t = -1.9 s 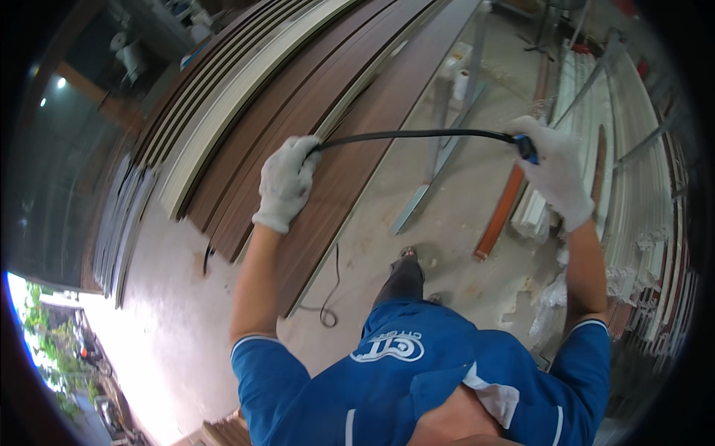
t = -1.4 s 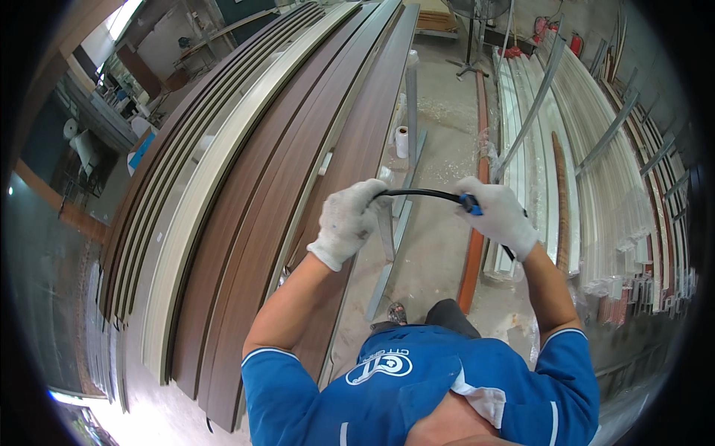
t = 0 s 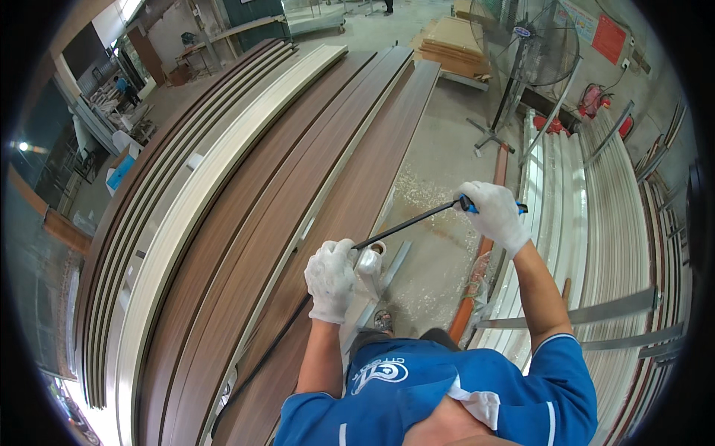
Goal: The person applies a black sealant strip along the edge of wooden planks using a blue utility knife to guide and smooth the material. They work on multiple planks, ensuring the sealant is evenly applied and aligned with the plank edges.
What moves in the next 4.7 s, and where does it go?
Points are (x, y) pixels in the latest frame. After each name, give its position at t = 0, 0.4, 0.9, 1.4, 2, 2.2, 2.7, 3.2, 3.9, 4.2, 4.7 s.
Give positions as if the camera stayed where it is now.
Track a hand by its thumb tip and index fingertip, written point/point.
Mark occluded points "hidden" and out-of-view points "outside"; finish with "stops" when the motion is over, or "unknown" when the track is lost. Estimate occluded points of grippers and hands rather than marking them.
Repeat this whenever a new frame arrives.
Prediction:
black rubber sealing strip: (304, 303) (344, 221) (374, 138) (381, 120) (402, 89) (403, 86) (405, 85) (405, 87) (402, 103) (394, 111) (390, 119)
blue and black utility knife: (470, 205) (464, 129) (441, 72) (421, 59) (416, 67) (416, 66) (416, 66) (417, 70) (424, 73) (423, 71) (413, 77)
long brown wood-grain plank: (341, 223) (341, 223) (341, 223) (341, 223) (341, 223) (341, 223) (341, 223) (341, 223) (412, 103) (406, 119) (403, 125)
left hand: (353, 251)/(351, 248) (374, 176)/(375, 170) (391, 113)/(388, 113) (396, 99)/(393, 96) (437, 84)/(410, 75) (443, 88)/(411, 74) (439, 87)/(413, 76) (439, 88)/(414, 75) (443, 87)/(423, 78) stops
right hand: (467, 205)/(462, 197) (461, 133)/(461, 129) (438, 74)/(435, 71) (418, 65)/(417, 63) (418, 74)/(416, 75) (418, 71)/(416, 73) (421, 72)/(420, 74) (421, 74)/(421, 78) (419, 75)/(418, 79) (419, 72)/(416, 78) (400, 67)/(401, 79)

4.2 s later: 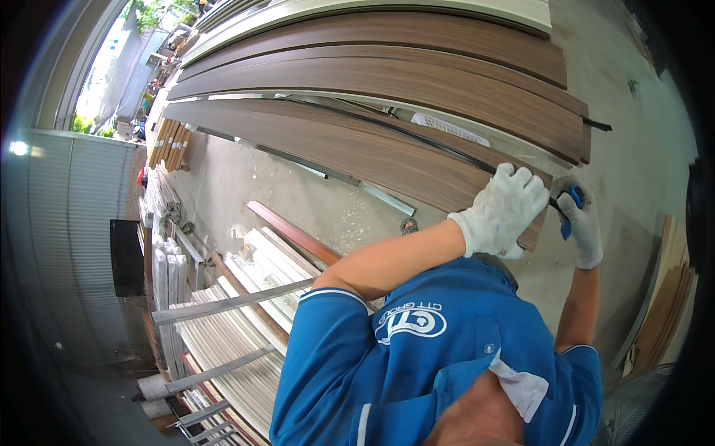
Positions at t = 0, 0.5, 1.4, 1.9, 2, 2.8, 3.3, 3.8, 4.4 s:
black rubber sealing strip: (385, 125) (386, 126) (431, 141) (438, 144) (431, 140) (424, 144) (416, 148) (391, 145) (395, 132)
blue and black utility knife: (571, 210) (565, 188) (593, 192) (568, 227) (569, 225) (577, 228) (595, 182) (564, 175) (551, 191)
long brown wood-grain plank: (318, 136) (320, 136) (385, 156) (388, 158) (383, 157) (379, 154) (364, 163) (343, 160) (341, 163)
left hand: (515, 246)/(533, 199) (516, 248)/(534, 199) (521, 258)/(546, 196) (520, 258)/(543, 197) (519, 258)/(545, 193) (409, 136)/(414, 132) (397, 139)/(390, 139) (345, 121)/(342, 119) (337, 122)/(328, 121)
right hand: (559, 194)/(555, 191) (574, 152)/(558, 162) (571, 179)/(572, 186) (551, 223)/(556, 218) (549, 223)/(554, 218) (554, 223)/(559, 224) (578, 197)/(586, 170) (560, 187)/(556, 164) (550, 202)/(552, 186)

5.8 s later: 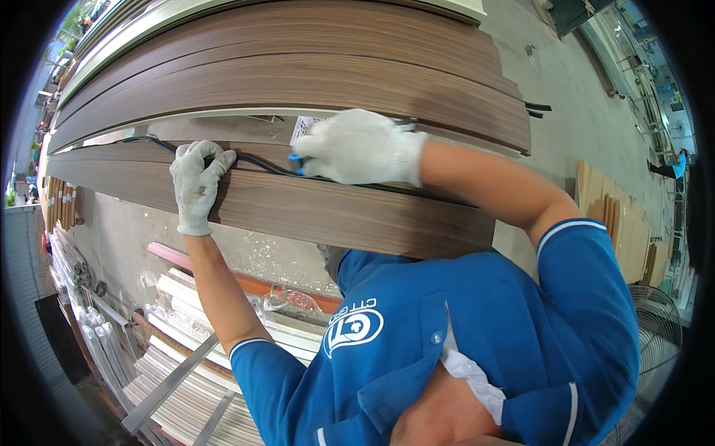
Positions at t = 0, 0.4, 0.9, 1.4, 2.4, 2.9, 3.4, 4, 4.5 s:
black rubber sealing strip: (257, 162) (265, 166) (255, 161) (181, 157) (153, 153) (156, 155) (162, 158) (158, 157) (148, 154)
blue and black utility knife: (301, 163) (489, 197) (288, 160) (305, 158) (195, 152) (205, 153) (295, 163) (222, 154) (178, 150)
left hand: (233, 154)/(219, 159) (233, 154)/(218, 160) (236, 156)/(225, 158) (138, 149)/(140, 148) (134, 149)/(133, 148) (133, 149)/(133, 150) stops
right hand: (310, 173)/(312, 158) (488, 207)/(484, 190) (295, 166)/(298, 154) (309, 171)/(306, 153) (196, 161)/(199, 146) (209, 162)/(211, 149) (297, 176)/(294, 156) (222, 166)/(223, 149) (178, 159)/(182, 145)

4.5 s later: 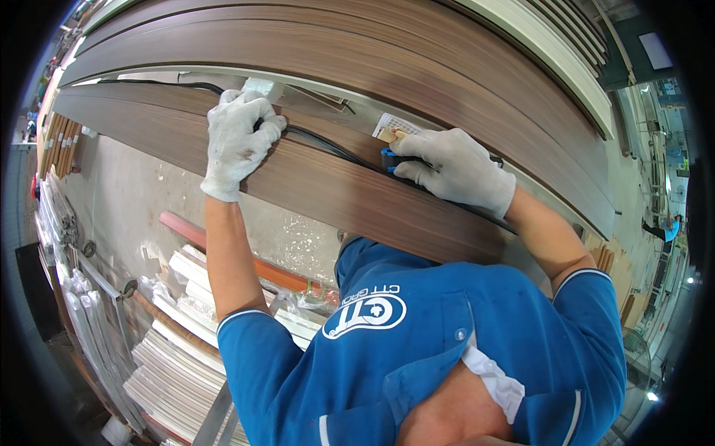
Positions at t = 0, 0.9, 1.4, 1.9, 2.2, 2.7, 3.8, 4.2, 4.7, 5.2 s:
black rubber sealing strip: (318, 139) (250, 124) (210, 113) (174, 105) (198, 112) (195, 110) (161, 103) (131, 98) (129, 95) (121, 96)
blue and black utility knife: (395, 161) (334, 142) (306, 132) (147, 114) (243, 88) (271, 122) (170, 97) (174, 95) (155, 94) (125, 91)
left hand: (279, 122)/(269, 125) (184, 105)/(184, 102) (154, 97)/(151, 100) (156, 98)/(153, 100) (155, 97)/(152, 100) (152, 93)/(147, 99) (147, 99)/(147, 100) (99, 87)/(101, 89) (106, 86)/(101, 93) (108, 86)/(103, 93)
right hand: (398, 174)/(400, 155) (336, 152)/(337, 135) (311, 146)/(310, 125) (149, 131)/(147, 110) (241, 105)/(236, 78) (273, 135)/(272, 115) (170, 103)/(178, 91) (175, 104)/(175, 92) (153, 103)/(157, 90) (124, 97)/(130, 87)

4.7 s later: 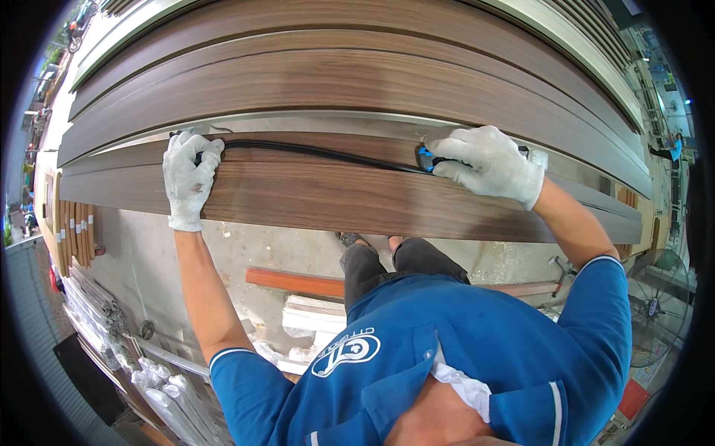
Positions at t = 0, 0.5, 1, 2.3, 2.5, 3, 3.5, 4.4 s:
black rubber sealing strip: (341, 156) (289, 156) (380, 160) (364, 162) (345, 158) (304, 153) (269, 151) (221, 168)
blue and black utility knife: (431, 159) (315, 149) (508, 145) (449, 163) (426, 159) (365, 149) (293, 146) (296, 145)
left hand: (220, 142)/(210, 156) (221, 142)/(210, 154) (218, 150)/(214, 143) (219, 141)/(210, 150) (221, 140)/(212, 149) (225, 137)/(215, 151) (226, 137)/(218, 149) (137, 218)/(138, 202)
right hand: (440, 174)/(437, 155) (324, 160)/(328, 141) (505, 160)/(494, 131) (456, 174)/(446, 152) (434, 171)/(424, 149) (373, 162)/(365, 140) (302, 153)/(306, 138) (302, 158)/(297, 136)

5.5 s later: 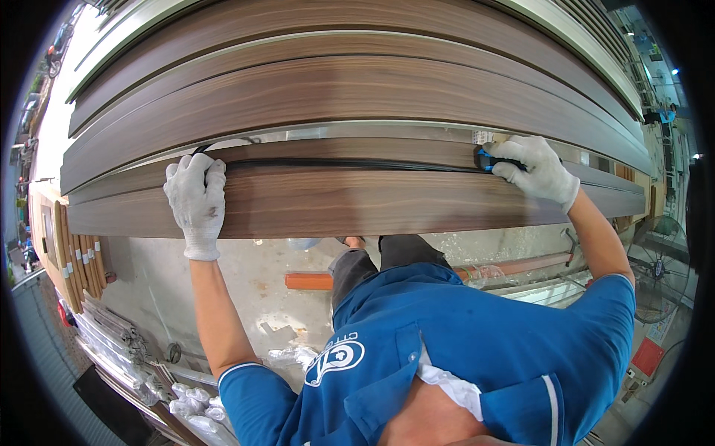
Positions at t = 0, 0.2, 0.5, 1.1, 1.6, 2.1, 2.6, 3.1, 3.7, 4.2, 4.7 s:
black rubber sealing strip: (380, 165) (373, 165) (358, 166) (322, 165) (297, 165) (257, 173) (196, 181) (215, 178) (164, 195) (215, 172) (213, 154)
blue and black utility knife: (489, 161) (470, 160) (447, 159) (385, 155) (337, 160) (287, 161) (298, 158) (301, 157) (241, 179) (250, 163) (250, 172)
left hand: (217, 163)/(213, 170) (218, 163)/(214, 171) (222, 164)/(218, 170) (224, 162)/(219, 169) (230, 162)/(225, 170) (221, 173)/(209, 170) (127, 195)/(123, 185) (134, 183)/(134, 184) (112, 195)/(107, 191) (58, 166)/(64, 166) (70, 139)/(73, 143)
right hand: (493, 171)/(489, 153) (478, 172)/(472, 154) (454, 171)/(447, 153) (395, 170)/(389, 149) (346, 172)/(343, 151) (297, 170)/(300, 152) (304, 170)/(297, 147) (303, 171)/(299, 150) (247, 191)/(220, 163) (252, 171)/(239, 157) (249, 175)/(242, 163)

